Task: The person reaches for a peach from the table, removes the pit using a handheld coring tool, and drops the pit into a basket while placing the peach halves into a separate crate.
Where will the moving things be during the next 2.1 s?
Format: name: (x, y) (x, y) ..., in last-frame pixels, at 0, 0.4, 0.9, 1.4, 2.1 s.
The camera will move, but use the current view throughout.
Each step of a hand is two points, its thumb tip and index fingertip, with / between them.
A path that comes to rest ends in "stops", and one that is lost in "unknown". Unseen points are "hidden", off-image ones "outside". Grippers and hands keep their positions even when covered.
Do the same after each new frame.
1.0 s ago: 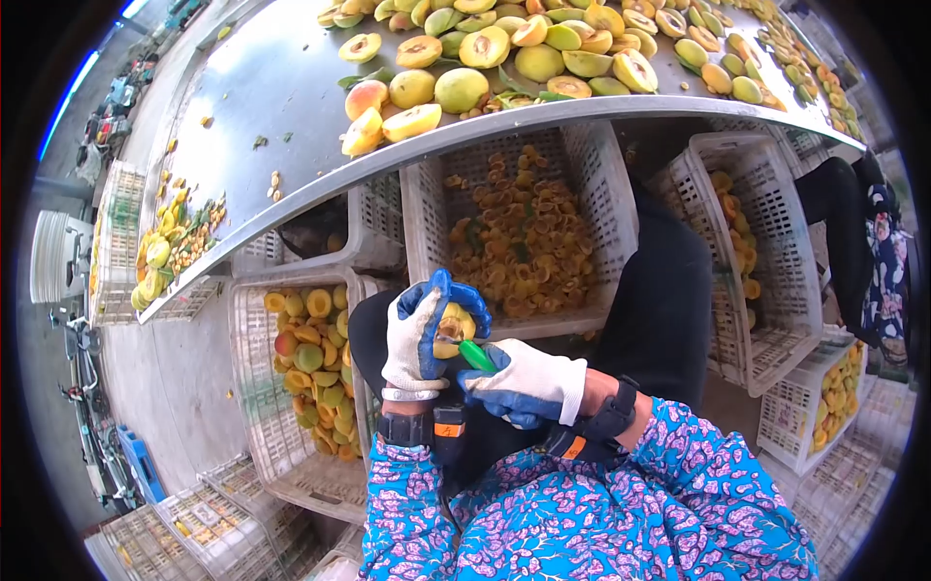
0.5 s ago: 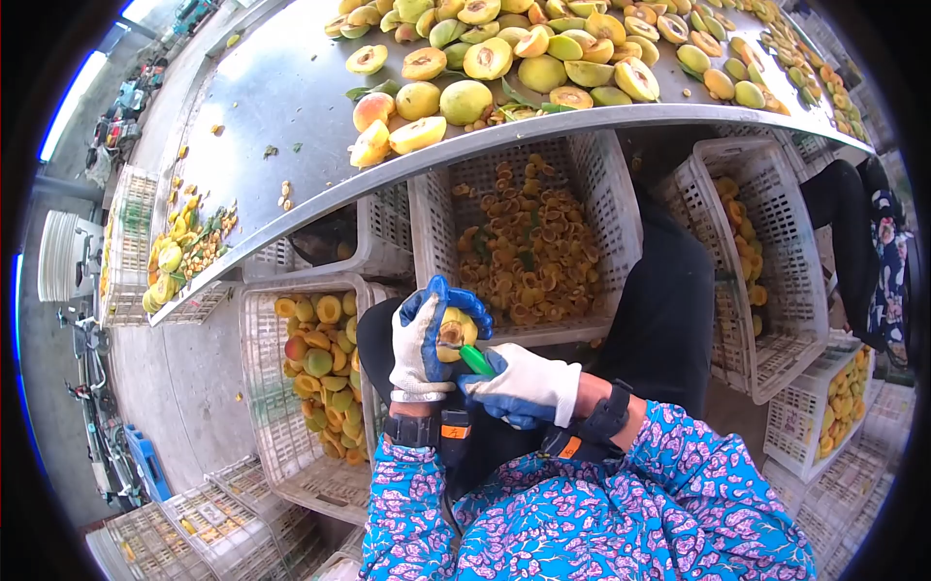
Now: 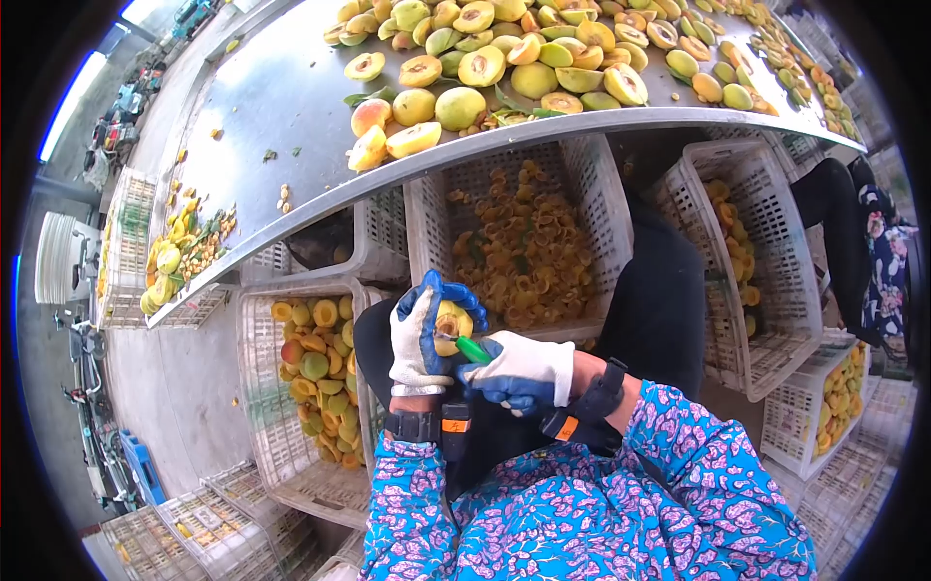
green-handled coring tool: (473, 350) (461, 351) (466, 351) (460, 353) (449, 335)
left hand: (428, 280)/(457, 294) (425, 279)/(456, 293) (420, 279)/(461, 291) (431, 283)/(464, 304) (409, 279)/(438, 276)
right hand: (462, 377)/(466, 387) (455, 373)/(449, 394) (464, 375)/(458, 397) (462, 367)/(453, 395) (462, 346)/(447, 364)

